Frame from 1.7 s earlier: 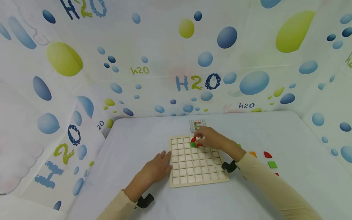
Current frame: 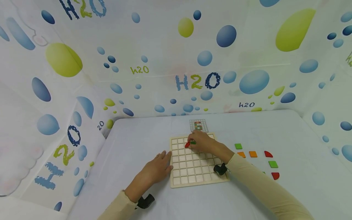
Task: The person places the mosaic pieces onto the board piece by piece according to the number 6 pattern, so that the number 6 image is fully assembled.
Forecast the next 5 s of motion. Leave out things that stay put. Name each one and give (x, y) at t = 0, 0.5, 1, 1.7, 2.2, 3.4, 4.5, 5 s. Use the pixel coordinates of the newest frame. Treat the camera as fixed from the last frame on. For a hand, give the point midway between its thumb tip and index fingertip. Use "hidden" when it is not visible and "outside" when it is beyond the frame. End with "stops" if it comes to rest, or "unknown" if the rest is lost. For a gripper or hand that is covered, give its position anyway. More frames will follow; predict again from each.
right hand: (184, 146) (184, 146) (184, 145) (184, 145) (186, 144) (223, 137) (235, 147) (234, 148)

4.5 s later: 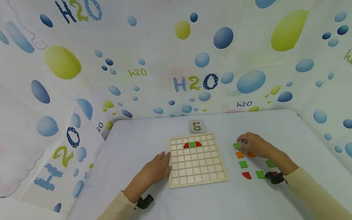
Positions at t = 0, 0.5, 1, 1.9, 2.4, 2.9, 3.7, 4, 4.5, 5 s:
green square mosaic piece: (237, 145) (236, 146) (236, 146) (232, 142) (223, 141) (211, 142) (196, 146) (192, 149) (189, 150) (188, 150)
right hand: (233, 146) (233, 147) (232, 147) (229, 144) (220, 142) (208, 144) (193, 147) (189, 149) (185, 151) (184, 152)

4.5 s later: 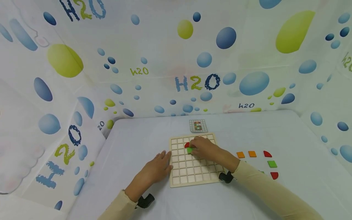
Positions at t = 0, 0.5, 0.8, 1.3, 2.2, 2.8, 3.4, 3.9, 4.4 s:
right hand: (186, 151) (185, 151) (184, 152) (183, 152) (184, 151) (198, 145) (217, 139) (228, 141) (233, 144)

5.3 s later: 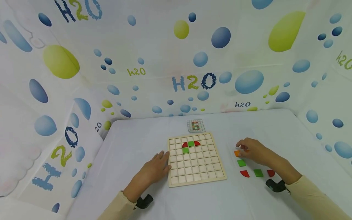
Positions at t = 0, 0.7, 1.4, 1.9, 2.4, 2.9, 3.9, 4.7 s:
orange square mosaic piece: (238, 153) (237, 153) (236, 153) (236, 151) (230, 149) (221, 148) (204, 151) (192, 155)
right hand: (233, 153) (232, 155) (232, 155) (232, 154) (226, 151) (217, 150) (199, 153) (187, 157)

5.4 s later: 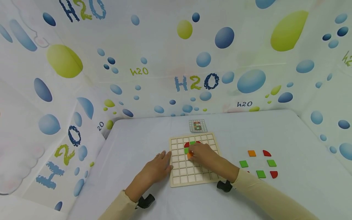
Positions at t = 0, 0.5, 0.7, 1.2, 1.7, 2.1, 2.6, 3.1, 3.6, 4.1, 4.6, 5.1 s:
right hand: (185, 158) (185, 159) (185, 159) (184, 159) (184, 159) (184, 159) (186, 156) (197, 148) (213, 141) (228, 140) (238, 142) (244, 147)

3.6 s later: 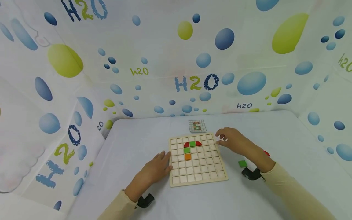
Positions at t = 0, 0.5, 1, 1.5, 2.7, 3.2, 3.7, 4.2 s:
right hand: (212, 141) (228, 140) (237, 142) (244, 147) (246, 156) (247, 155) (247, 155) (244, 153)

